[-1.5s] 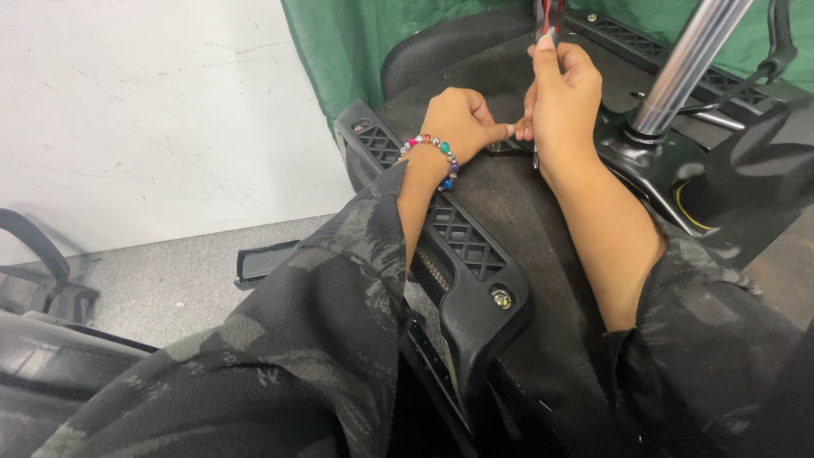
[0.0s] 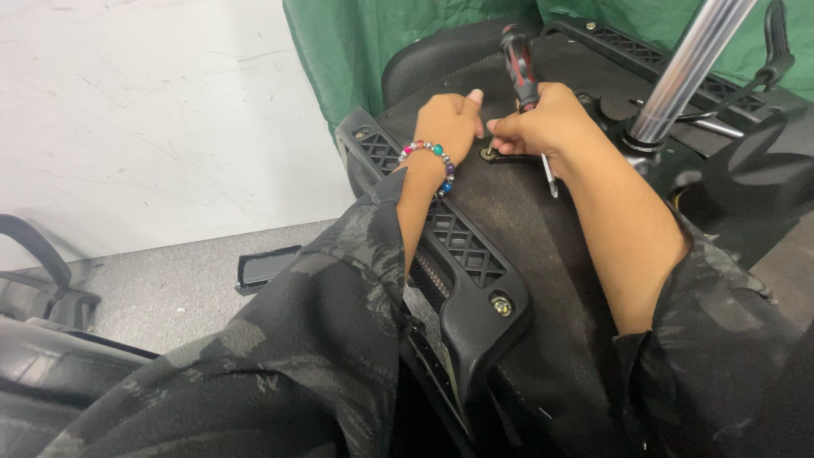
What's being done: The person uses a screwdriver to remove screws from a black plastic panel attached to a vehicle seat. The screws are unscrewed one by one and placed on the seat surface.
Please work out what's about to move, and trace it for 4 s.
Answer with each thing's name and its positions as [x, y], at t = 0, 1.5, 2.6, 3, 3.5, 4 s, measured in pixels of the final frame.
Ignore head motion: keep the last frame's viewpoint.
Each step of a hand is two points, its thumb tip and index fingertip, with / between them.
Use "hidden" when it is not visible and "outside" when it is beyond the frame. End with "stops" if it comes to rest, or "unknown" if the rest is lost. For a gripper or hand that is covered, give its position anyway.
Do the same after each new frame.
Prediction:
red and black screwdriver: [527, 92] [598, 93] [635, 161] [636, 175] [628, 167] [595, 152]
brass screw: hidden [531, 129] [581, 178] [575, 184] [572, 195] [569, 206]
left hand: [477, 93]/[475, 128] [521, 137]/[521, 119] [594, 180]/[587, 165] [569, 186]/[575, 181] [565, 203]/[563, 168] [481, 192]/[492, 181]
right hand: [493, 122]/[514, 109] [550, 137]/[566, 102] [584, 194]/[597, 170] [593, 189]/[600, 178] [574, 185]/[603, 183] [565, 183]/[602, 169]

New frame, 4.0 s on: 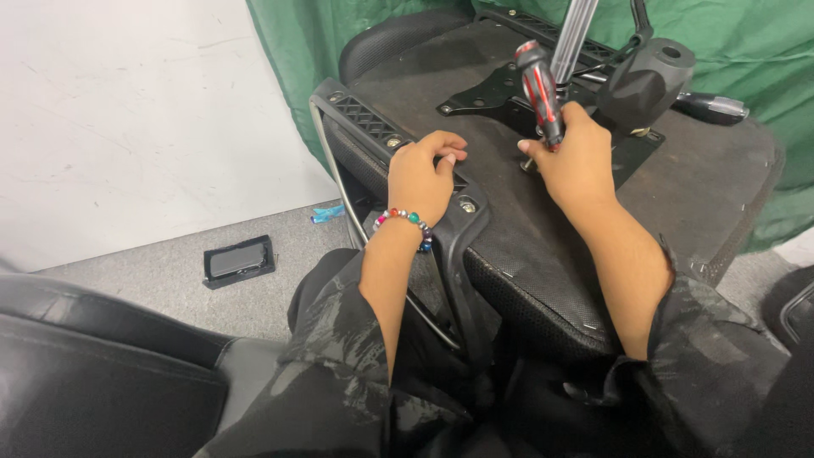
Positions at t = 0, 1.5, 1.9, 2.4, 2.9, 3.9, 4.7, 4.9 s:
red and black screwdriver: [547, 114] [521, 79] [516, 67] [500, 83] [504, 88] [503, 89] stops
left hand: [451, 153]/[460, 143] [473, 172]/[481, 177] [495, 185]/[493, 173] [498, 174]/[493, 186] [491, 177]/[488, 188] [489, 178]/[483, 191] [487, 176]/[480, 192] [486, 176]/[484, 186]
right hand: [523, 144]/[554, 130] [489, 110]/[491, 103] [517, 81]/[508, 86] [523, 88]/[479, 118] [534, 92]/[488, 121] [532, 88]/[486, 114] [523, 89]/[488, 110] [521, 89]/[486, 111]

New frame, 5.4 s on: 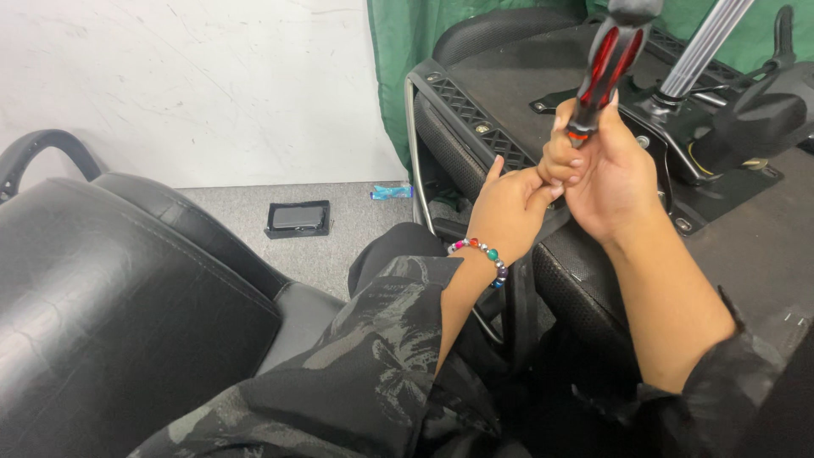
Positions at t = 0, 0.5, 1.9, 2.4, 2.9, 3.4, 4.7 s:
right hand: [617, 91]/[565, 129] [620, 104]/[570, 132] [637, 96]/[580, 120] [618, 97]/[583, 122] [623, 95]/[560, 117] [608, 103]/[585, 125] [628, 91]/[566, 123]

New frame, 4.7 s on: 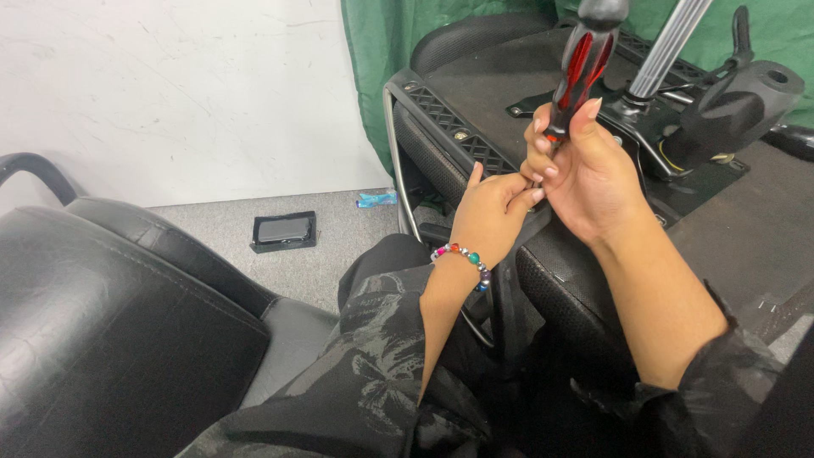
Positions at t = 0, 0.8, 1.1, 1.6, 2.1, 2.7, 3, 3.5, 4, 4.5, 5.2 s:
red and black screwdriver: [572, 92] [554, 95] [565, 93] [574, 91] [573, 94] [560, 92] [568, 93] [556, 94] [568, 97] [548, 112] [554, 106]
left hand: [540, 191]/[535, 196] [539, 197]/[533, 203] [537, 194]/[531, 205] [537, 194]/[527, 205] [540, 198]/[537, 197] [538, 197]/[531, 201] [536, 196]/[529, 202] [538, 196]/[534, 201] [541, 198]/[534, 202] [505, 192]/[524, 172] [541, 177]/[541, 175]
right hand: [601, 98]/[544, 131] [566, 119]/[547, 131] [597, 95]/[546, 120] [591, 107]/[551, 119] [601, 96]/[541, 122] [575, 105]/[558, 126] [591, 106]/[547, 120] [572, 103]/[537, 116] [592, 93]/[538, 128] [579, 111]/[530, 129] [565, 95]/[569, 61]

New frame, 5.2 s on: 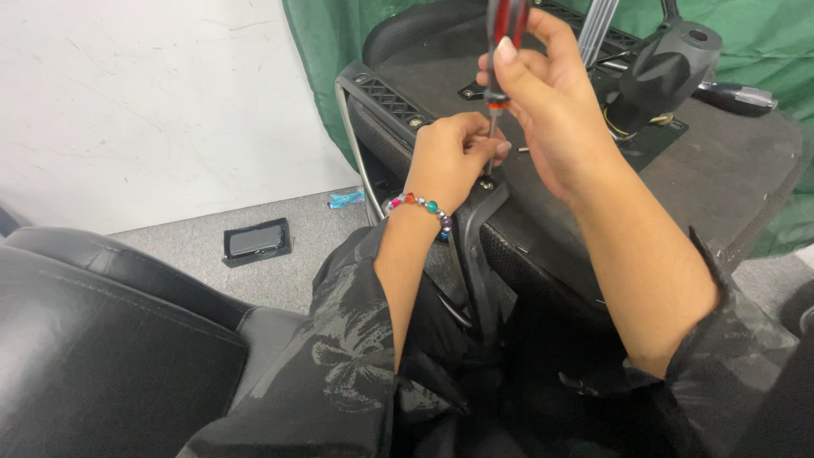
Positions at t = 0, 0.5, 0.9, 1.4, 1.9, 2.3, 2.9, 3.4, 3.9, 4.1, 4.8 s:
red and black screwdriver: [500, 66] [500, 60] [511, 57] [508, 68] [527, 77] [531, 65] [523, 78] [565, 84] [650, 96] [658, 103] [635, 88]
brass screw: [487, 184] [489, 185] [483, 187] [483, 197] [482, 203] [485, 203] [489, 205] [488, 200] [489, 193] stops
left hand: [499, 144]/[498, 141] [506, 153]/[493, 149] [495, 145]/[481, 106] outside [584, 16]/[542, 1] [583, 44]/[563, 4] [547, 88]/[506, 72] [483, 203]/[481, 192] [484, 190]/[480, 189] [475, 171]/[476, 165] [475, 181]/[471, 175]
right hand: [507, 52]/[510, 20] [513, 32]/[486, 59] [544, 20]/[497, 46] [526, 43]/[493, 56] [470, 103]/[482, 74] [487, 99]/[491, 99] [496, 129]/[496, 114] [537, 110]/[523, 115] [607, 111]/[586, 113] [612, 122]/[591, 123] [590, 107]/[577, 102]

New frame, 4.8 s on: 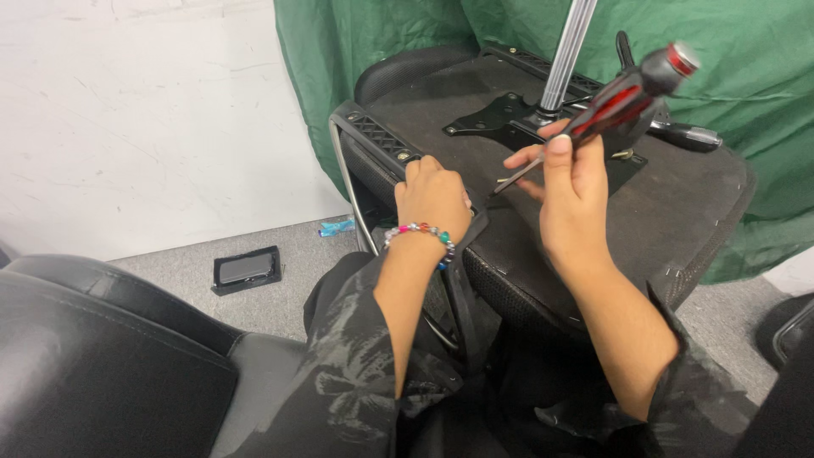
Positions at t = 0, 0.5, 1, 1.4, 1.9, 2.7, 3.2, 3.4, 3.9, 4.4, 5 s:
red and black screwdriver: [595, 120] [531, 109] [509, 106] [502, 108] [520, 108] [478, 112] [509, 102] [514, 106] [492, 114] [487, 109] [493, 106]
left hand: [462, 199]/[458, 194] [458, 211]/[463, 199] [450, 212]/[461, 200] [450, 212]/[460, 203] [450, 212]/[461, 199] [461, 213]/[466, 191] stops
right hand: [559, 134]/[548, 130] [506, 131]/[507, 121] [487, 133]/[489, 120] [476, 139]/[479, 126] [489, 134]/[496, 120] [461, 148]/[463, 129] [508, 111]/[496, 126] [533, 114]/[492, 135] [519, 119]/[476, 142] [509, 120]/[475, 136] [515, 119]/[474, 135]

